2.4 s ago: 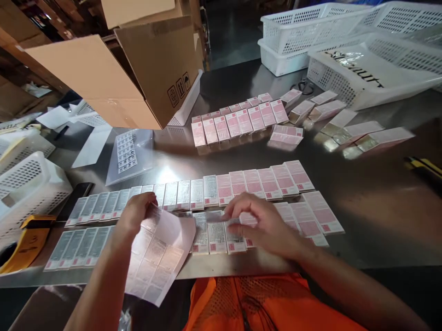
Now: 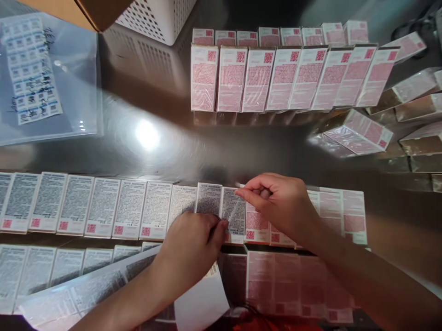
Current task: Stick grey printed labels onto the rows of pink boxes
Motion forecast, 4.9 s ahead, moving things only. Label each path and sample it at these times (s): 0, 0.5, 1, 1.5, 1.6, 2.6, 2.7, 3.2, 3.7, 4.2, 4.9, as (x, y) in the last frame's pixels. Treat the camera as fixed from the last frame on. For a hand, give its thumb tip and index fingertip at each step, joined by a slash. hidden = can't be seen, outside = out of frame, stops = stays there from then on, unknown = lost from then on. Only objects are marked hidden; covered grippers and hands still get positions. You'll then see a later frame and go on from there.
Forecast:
white sheet of grey labels: (121, 292) (123, 290) (132, 286) (138, 294) (138, 297) outside outside outside outside outside outside
grey printed label: (234, 212) (234, 212) (234, 212) (234, 212) (234, 212) (240, 223) (240, 223) (238, 220) (237, 221) (240, 225) (235, 219)
left hand: (224, 220)/(222, 241) (224, 220)/(220, 243) (225, 221)/(218, 246) (228, 222)/(220, 247) (228, 220)/(220, 244) (237, 226)/(229, 243) (237, 226)/(228, 244) (235, 227)/(227, 246) (234, 226)/(228, 246) (243, 226)/(230, 246) (242, 229)/(228, 247)
right hand: (239, 189)/(246, 195) (239, 189)/(245, 195) (242, 191)/(248, 180) (229, 199)/(248, 169) (229, 197)/(246, 168) (235, 242)/(242, 176) (235, 241)/(242, 174) (237, 240)/(238, 177) (237, 239)/(236, 191) (235, 241)/(237, 191) (238, 247)/(241, 206)

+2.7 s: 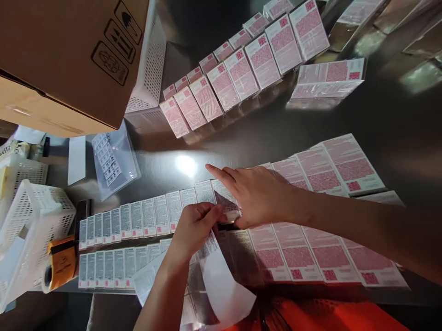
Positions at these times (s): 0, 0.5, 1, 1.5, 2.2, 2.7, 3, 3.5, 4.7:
white sheet of grey labels: (195, 285) (195, 282) (197, 283) (197, 280) (196, 281) (197, 285) (186, 301) (152, 298) (137, 325)
grey printed label: (227, 201) (225, 200) (226, 202) (226, 203) (225, 201) (225, 202) (224, 200) (224, 199) (218, 207)
left hand: (223, 204)/(225, 221) (222, 206)/(224, 223) (222, 206)/(225, 222) (221, 201)/(218, 219) (226, 205)/(224, 223) (221, 201)/(218, 218) (210, 210)/(207, 234) (219, 229)/(212, 232) (207, 259)/(203, 249)
right hand: (225, 216)/(208, 165) (228, 215)/(209, 169) (228, 215)/(215, 179) (226, 216)/(216, 179) (235, 222)/(227, 190) (232, 216)/(218, 171) (229, 217)/(218, 171) (233, 219)/(217, 182) (242, 269)/(223, 219)

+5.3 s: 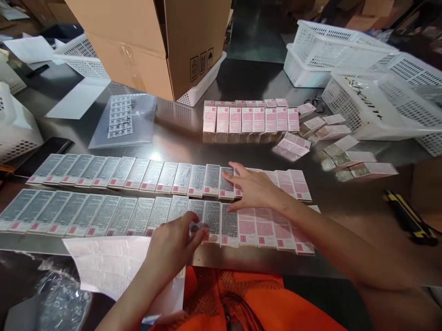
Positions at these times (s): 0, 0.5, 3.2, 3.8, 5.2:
white sheet of grey labels: (128, 268) (146, 241) (350, 200) (308, 191) (310, 190)
left hand: (202, 227)/(196, 225) (221, 166)/(215, 168) (317, 203)/(290, 182) (288, 191)/(277, 184) (294, 194)/(278, 189)
right hand: (227, 215)/(222, 176) (221, 229)/(217, 187) (341, 211)/(330, 205) (300, 197)/(303, 188) (302, 200)/(304, 195)

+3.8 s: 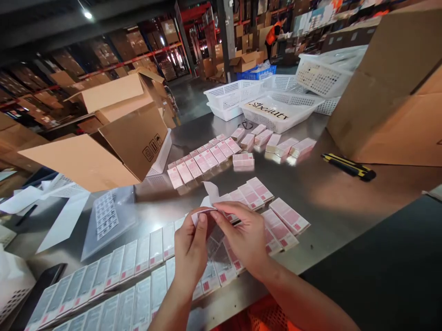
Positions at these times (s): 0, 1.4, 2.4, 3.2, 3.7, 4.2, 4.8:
white sheet of grey labels: (206, 210) (206, 209) (205, 209) (202, 221) (171, 237) (163, 249) (134, 239)
grey printed label: hidden hidden hidden (204, 222) (186, 247) (233, 207) (218, 200)
left hand: (206, 213)/(210, 209) (209, 213)/(212, 212) (207, 214)/(210, 213) (195, 223)/(198, 213) (145, 233)/(152, 223) (119, 224)/(110, 224) (213, 213)/(217, 216)
right hand: (216, 212)/(212, 207) (220, 213)/(216, 209) (219, 215)/(217, 210) (209, 226)/(202, 225) (191, 277)/(194, 281) (239, 215)/(245, 202) (220, 200)/(223, 189)

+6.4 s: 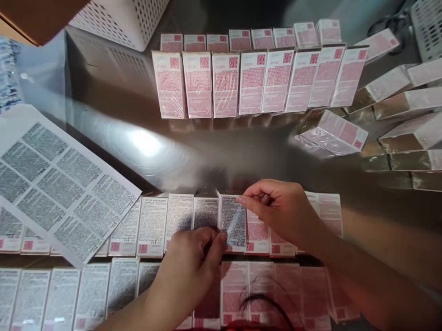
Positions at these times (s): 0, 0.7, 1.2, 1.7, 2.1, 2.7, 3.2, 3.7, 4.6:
left hand: (227, 232)/(215, 263) (223, 231)/(216, 261) (224, 230)/(216, 260) (224, 230)/(215, 261) (227, 234)/(215, 265) (233, 236)/(230, 266) (243, 233)/(235, 258) (241, 235)/(236, 264) (231, 237)/(222, 266)
right hand: (239, 197)/(244, 203) (238, 196)/(244, 204) (239, 195)/(244, 203) (241, 196)/(247, 204) (248, 196)/(250, 194) (239, 258)/(243, 175) (234, 242)/(244, 176) (231, 244)/(241, 178) (239, 261)/(229, 203)

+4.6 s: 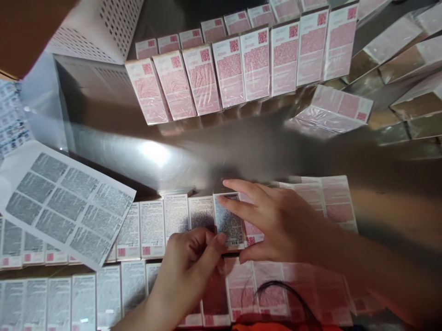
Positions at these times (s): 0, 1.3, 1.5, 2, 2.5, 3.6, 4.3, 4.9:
grey printed label: (229, 220) (223, 209) (223, 209) (222, 209) (222, 213) (223, 208) stops
left hand: (226, 233)/(221, 263) (226, 226)/(219, 248) (221, 225)/(220, 248) (228, 229)/(220, 247) (230, 238)/(215, 269) (102, 295)/(107, 268) (124, 309)/(108, 282) (191, 309)/(163, 274)
right hand: (238, 257)/(222, 200) (242, 263)/(227, 218) (243, 264)/(230, 222) (241, 263)/(235, 232) (240, 261)/(234, 231) outside (300, 309)/(319, 257) outside/(207, 278)

